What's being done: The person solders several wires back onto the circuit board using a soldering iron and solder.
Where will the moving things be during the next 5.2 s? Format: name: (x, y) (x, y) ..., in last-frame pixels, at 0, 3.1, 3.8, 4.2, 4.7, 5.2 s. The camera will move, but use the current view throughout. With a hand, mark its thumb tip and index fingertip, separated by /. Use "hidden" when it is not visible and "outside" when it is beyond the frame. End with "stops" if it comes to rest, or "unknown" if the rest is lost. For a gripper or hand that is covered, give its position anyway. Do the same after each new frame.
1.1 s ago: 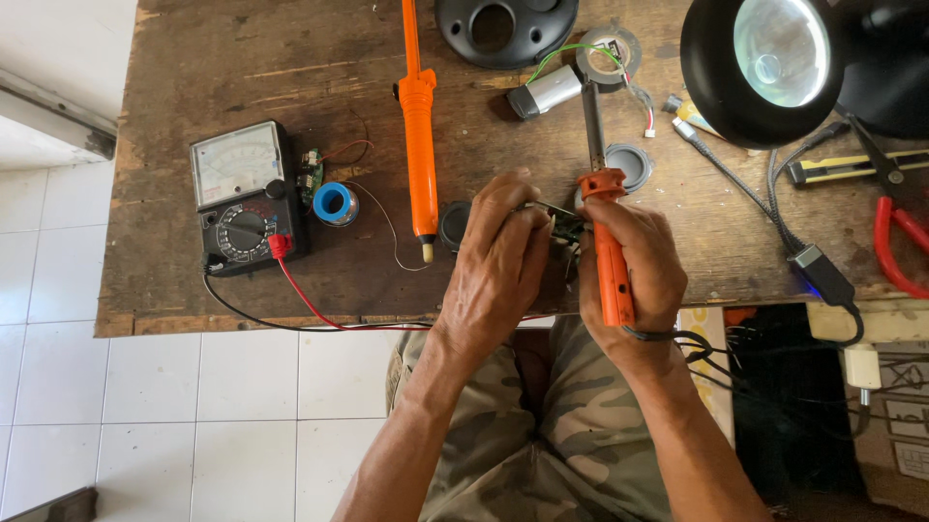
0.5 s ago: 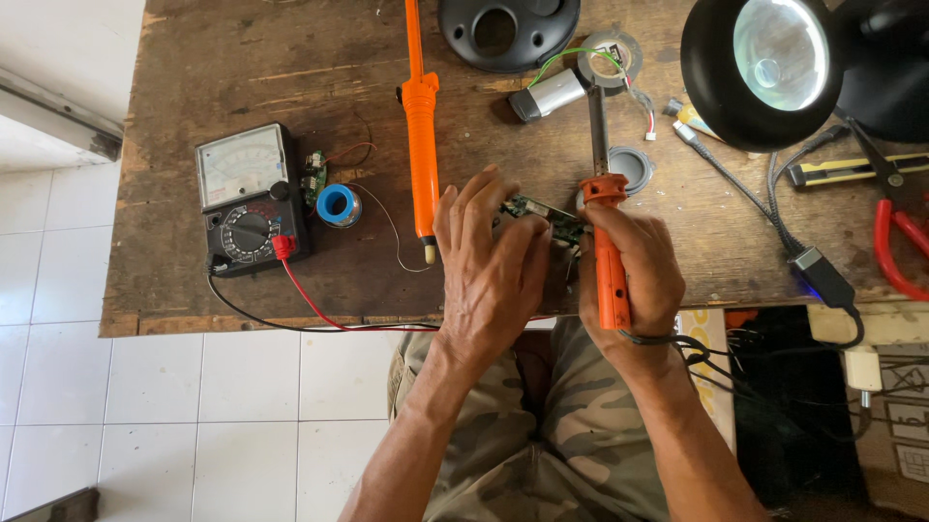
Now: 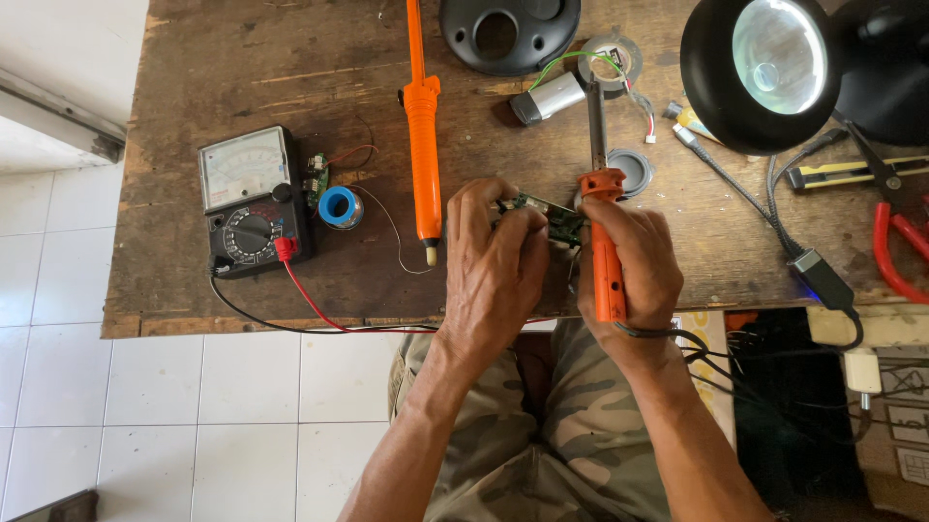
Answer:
green main circuit board: (553, 222) (560, 253) (553, 235) (558, 232) (555, 230) (544, 218)
small round speaker: (444, 230) (444, 230) (444, 230) (444, 230) (444, 230) (438, 204)
left hand: (538, 226)/(535, 225) (528, 242)/(545, 198) (519, 234)/(545, 178) (529, 228)/(552, 181) (536, 230)/(550, 187) (521, 244)/(503, 194)
right hand: (592, 221)/(584, 201) outside (556, 241)/(563, 216) (558, 239)/(564, 211) (562, 238)/(567, 212) (568, 234)/(590, 198)

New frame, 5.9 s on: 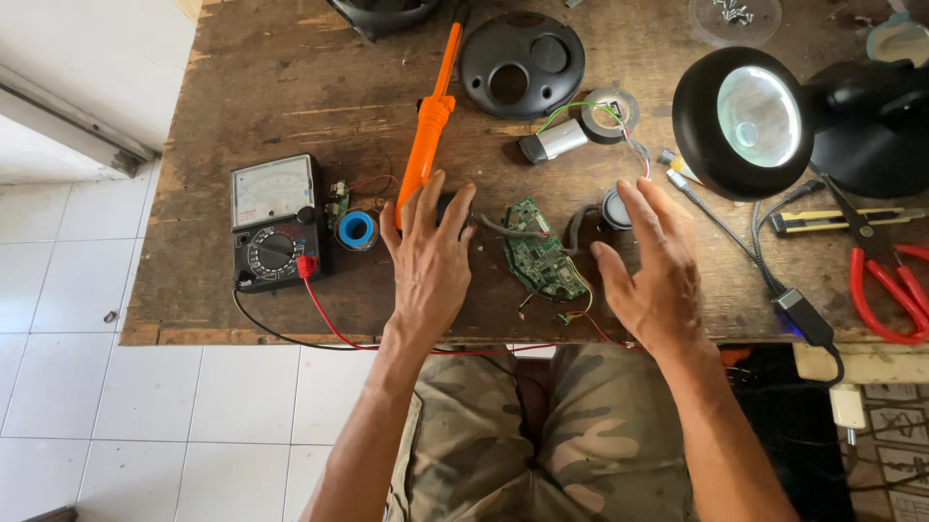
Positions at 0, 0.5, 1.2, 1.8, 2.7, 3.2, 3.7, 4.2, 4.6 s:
green main circuit board: (539, 255) (528, 254) (530, 233) (523, 237) (523, 237) (523, 241) (512, 247) stops
small round speaker: (449, 212) (464, 182) stops
blue spool of solder wire: (357, 229) (357, 229) (357, 229) (357, 229) (337, 230) stops
left hand: (466, 231)/(469, 187) (517, 264)/(504, 231) (511, 241)/(515, 211) (470, 251)/(468, 221) (464, 263)/(465, 223) (497, 267)/(495, 267) (498, 278)/(492, 283) (509, 320)/(500, 328) (521, 301)/(506, 288)
right hand: (601, 242)/(626, 183) (549, 290)/(563, 291) (607, 245)/(646, 195) (613, 245)/(643, 190) (624, 253)/(666, 190) (557, 285)/(562, 244) (524, 312)/(532, 276) stops

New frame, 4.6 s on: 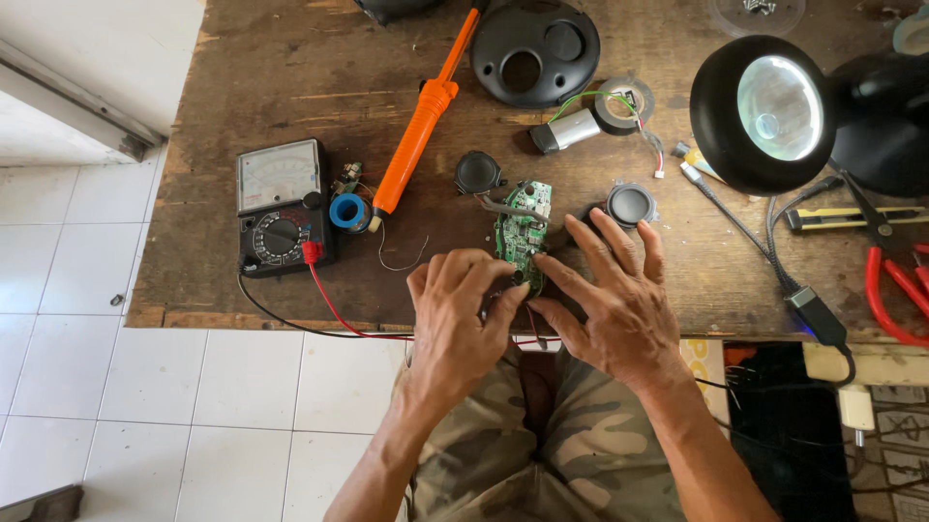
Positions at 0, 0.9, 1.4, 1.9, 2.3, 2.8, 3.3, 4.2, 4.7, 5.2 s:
green main circuit board: (523, 232) (523, 236) (535, 219) (532, 215) (525, 221) (525, 223) (529, 231) (533, 257) (540, 246) (546, 268)
left hand: (528, 290)/(513, 277) (536, 302)/(523, 276) (507, 221)/(494, 175) (536, 249)/(494, 183) (521, 246)/(497, 199) (516, 240)/(507, 191) (533, 262)/(499, 219) (520, 236)/(508, 212) (536, 224)/(519, 192) (542, 251)/(524, 199)
right hand: (532, 301)/(535, 261) (532, 301)/(534, 259) (555, 274)/(591, 215) (553, 269)/(575, 224) (547, 273)/(556, 235) (542, 273)/(548, 240) (556, 266)/(575, 227) (637, 179)/(648, 163) (619, 155)/(622, 130) (573, 208)/(571, 190)

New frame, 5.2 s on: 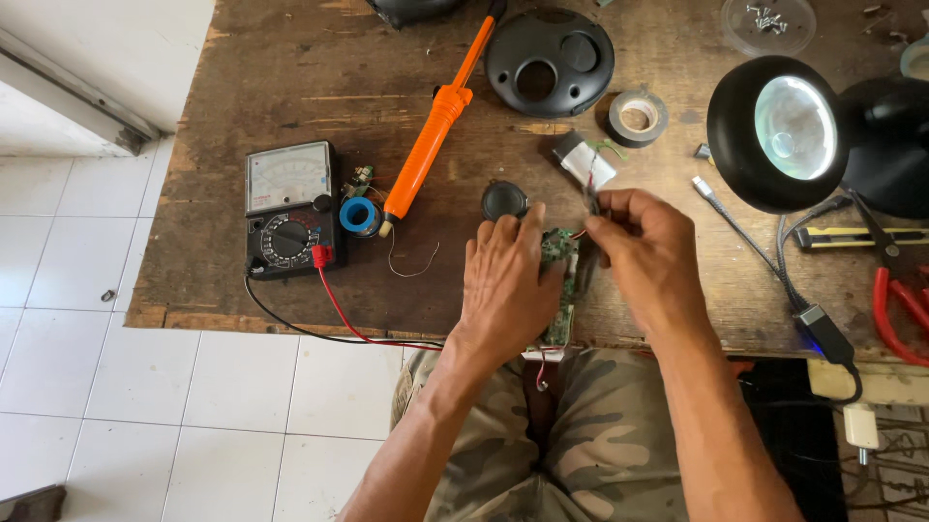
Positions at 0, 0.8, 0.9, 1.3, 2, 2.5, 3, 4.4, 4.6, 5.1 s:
green main circuit board: (559, 280) (550, 292) (550, 289) (550, 285) (549, 272) (540, 265) (550, 266) (543, 256) (545, 255) (551, 240)
left hand: (556, 262)/(538, 210) (535, 248)/(526, 228) (534, 242)/(526, 225) (538, 249)/(526, 228) (542, 252)/(507, 208) (540, 256)/(509, 215) (537, 241)/(520, 203) (532, 249)/(537, 209) (534, 243)/(530, 194) (540, 244)/(521, 197)
right hand: (590, 220)/(586, 203) (579, 262)/(603, 196) (578, 264)/(605, 199) (575, 251)/(603, 189) (575, 250)/(630, 184) (568, 251)/(604, 183) (560, 245)/(577, 230) (581, 303)/(553, 265) (584, 298)/(562, 266) (543, 301)/(573, 245)

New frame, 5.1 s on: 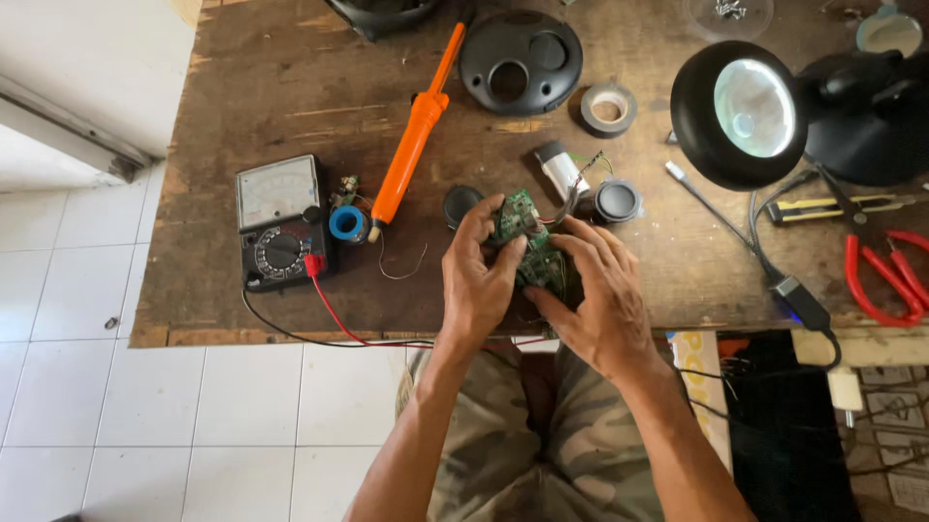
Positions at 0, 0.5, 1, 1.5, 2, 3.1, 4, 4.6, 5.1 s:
green main circuit board: (531, 244) (545, 242) (550, 256) (538, 260) stops
small charging port board with wires: (539, 350) (539, 350) (539, 350) (539, 350) (621, 302) hidden hidden hidden (611, 232)
left hand: (521, 249)/(500, 205) (527, 228)/(503, 208) (526, 238)/(513, 203) (517, 245)/(493, 210) (515, 243)/(508, 221) (533, 242)/(516, 217) (530, 242)/(516, 215) (528, 242)/(511, 216) (525, 227)/(508, 209)
right hand: (528, 303)/(552, 248) (571, 282)/(560, 222) (583, 278)/(565, 264) (654, 253)/(656, 230) (666, 307)/(667, 297) (556, 228)/(554, 224) (553, 225)/(554, 231) (543, 226)/(540, 227) (650, 256)/(651, 238)

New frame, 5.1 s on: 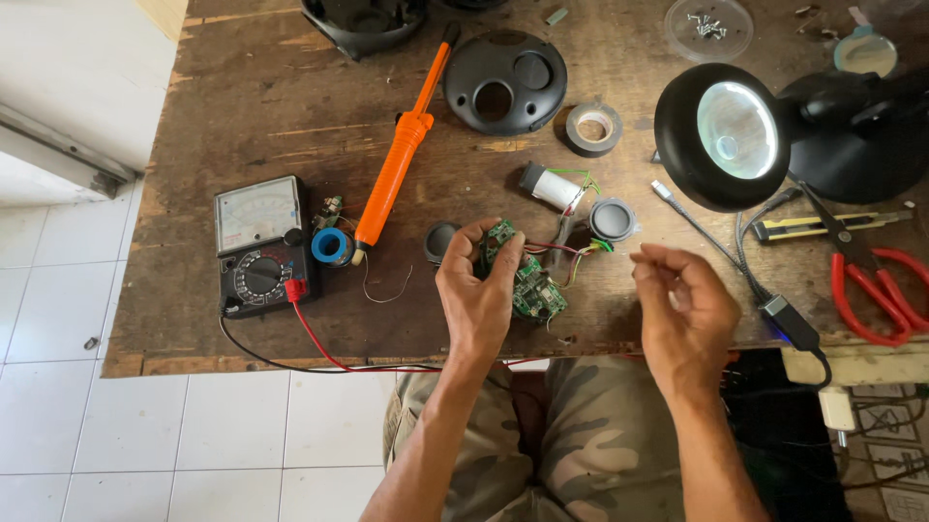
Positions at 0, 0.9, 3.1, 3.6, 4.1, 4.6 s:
small charging port board with wires: (601, 245) (609, 228) (613, 246) stops
black USB charging cable: (676, 206) (676, 206) (656, 233) (663, 244) (655, 253) (655, 255)
left hand: (513, 242)/(496, 222) (537, 270)/(520, 228) outside/(560, 425) (588, 292)/(603, 264) (611, 247)/(616, 235) (602, 246)/(617, 237)
right hand: (641, 270)/(641, 251) (610, 244)/(619, 223) (650, 251)/(662, 219) (658, 245)/(660, 235) (639, 250)/(643, 240) (642, 252)/(645, 243)

